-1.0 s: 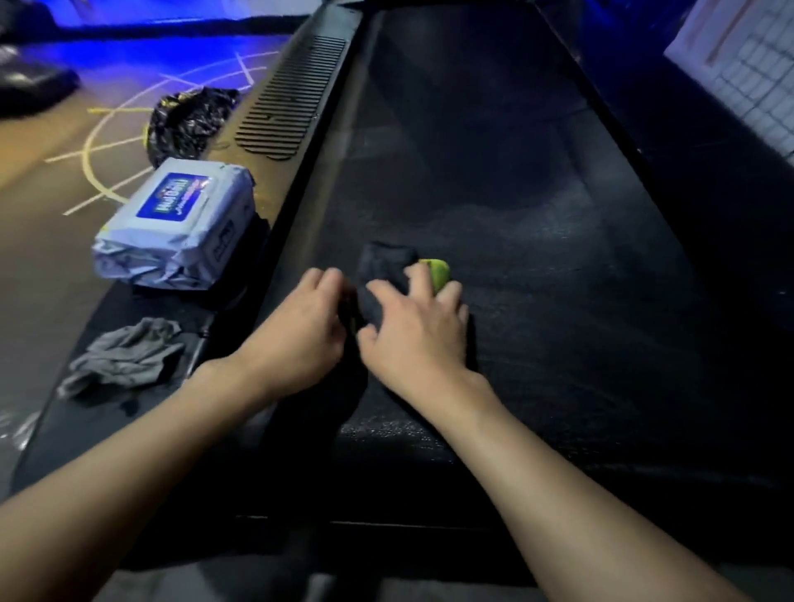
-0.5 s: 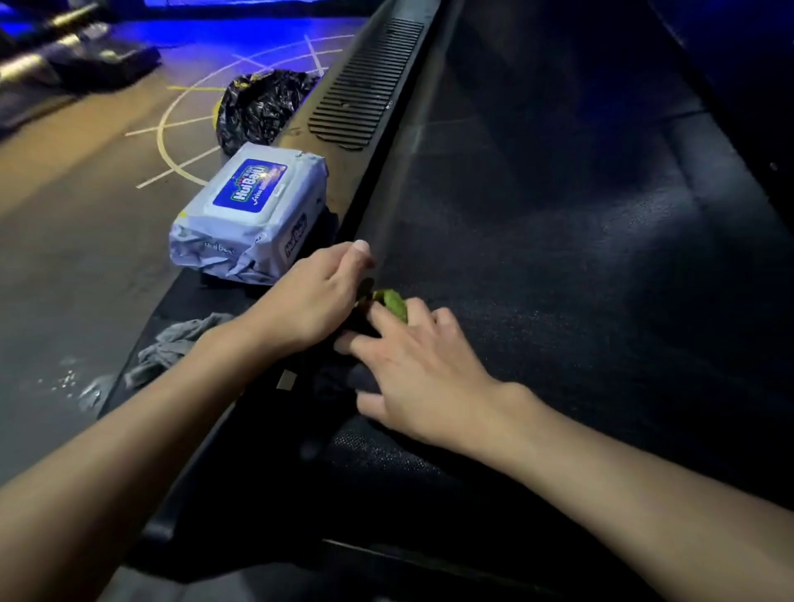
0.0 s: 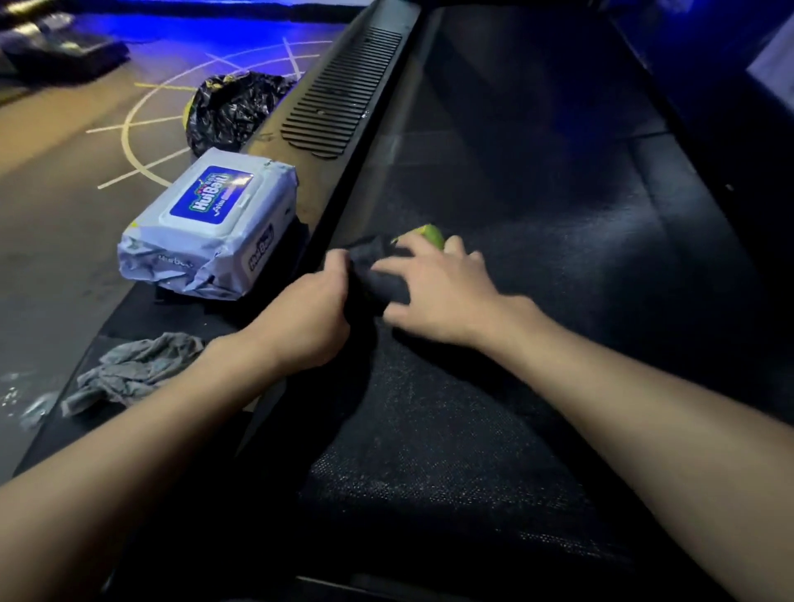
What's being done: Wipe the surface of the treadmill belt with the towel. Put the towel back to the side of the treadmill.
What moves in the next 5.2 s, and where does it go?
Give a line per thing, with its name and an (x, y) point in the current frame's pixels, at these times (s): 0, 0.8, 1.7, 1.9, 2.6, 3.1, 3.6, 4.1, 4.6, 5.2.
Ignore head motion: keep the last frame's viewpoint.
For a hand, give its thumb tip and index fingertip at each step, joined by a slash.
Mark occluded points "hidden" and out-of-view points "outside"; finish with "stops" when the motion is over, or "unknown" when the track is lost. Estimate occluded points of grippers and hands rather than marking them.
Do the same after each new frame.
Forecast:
dark gray and yellow towel: (392, 263) (551, 353) (759, 497) (722, 523) (317, 425) (449, 305) (419, 296) (353, 139) (321, 141) (313, 146)
left hand: (330, 309)/(342, 265) (485, 318)/(492, 292) (597, 403)/(612, 359) (577, 403)/(614, 374) (377, 293)/(400, 327) (416, 292)/(428, 265) (415, 293)/(427, 259) (351, 109)/(328, 92) (263, 144)/(268, 148) (132, 96)/(149, 107)
right hand: (384, 305)/(371, 262) (582, 411)/(530, 350) outside/(756, 506) outside/(715, 531) (361, 461)/(306, 397) (489, 201)/(468, 231) (467, 252)/(449, 243) (364, 143)/(363, 118) (319, 165)/(330, 167) (315, 207)/(319, 198)

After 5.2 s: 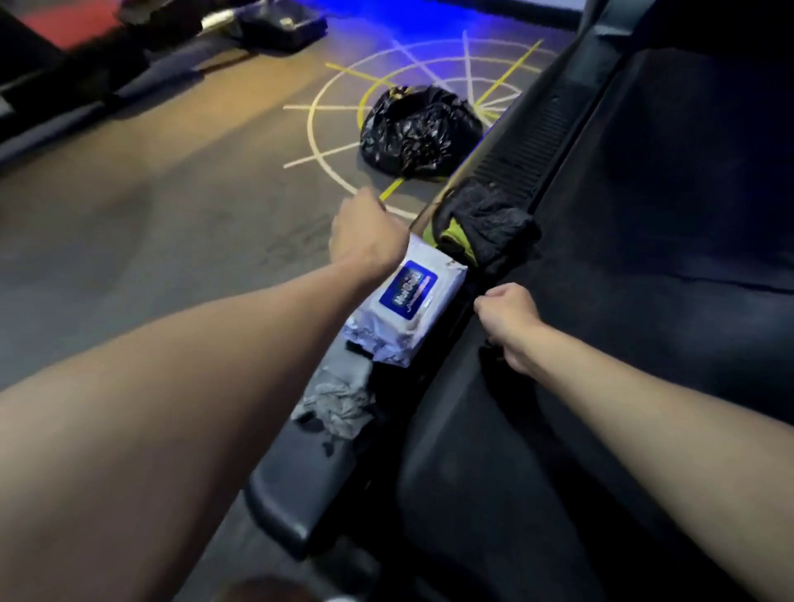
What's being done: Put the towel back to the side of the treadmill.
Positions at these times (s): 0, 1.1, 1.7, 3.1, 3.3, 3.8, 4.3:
crumpled gray wet wipe: (335, 403) (85, 192) outside outside outside stops
black plastic trash bag: (419, 130) (419, 130) (419, 130) (419, 130) (419, 130) (416, 120) (417, 94)
left hand: (383, 220)/(386, 217) (76, 205)/(79, 196) outside outside (380, 43)/(391, 60) (399, 89)/(398, 97) (393, 52)/(405, 57)
right hand: (473, 307)/(480, 305) (90, 203)/(114, 177) outside outside (410, 63)/(417, 66) (428, 113)/(425, 123) (429, 90)/(435, 100)

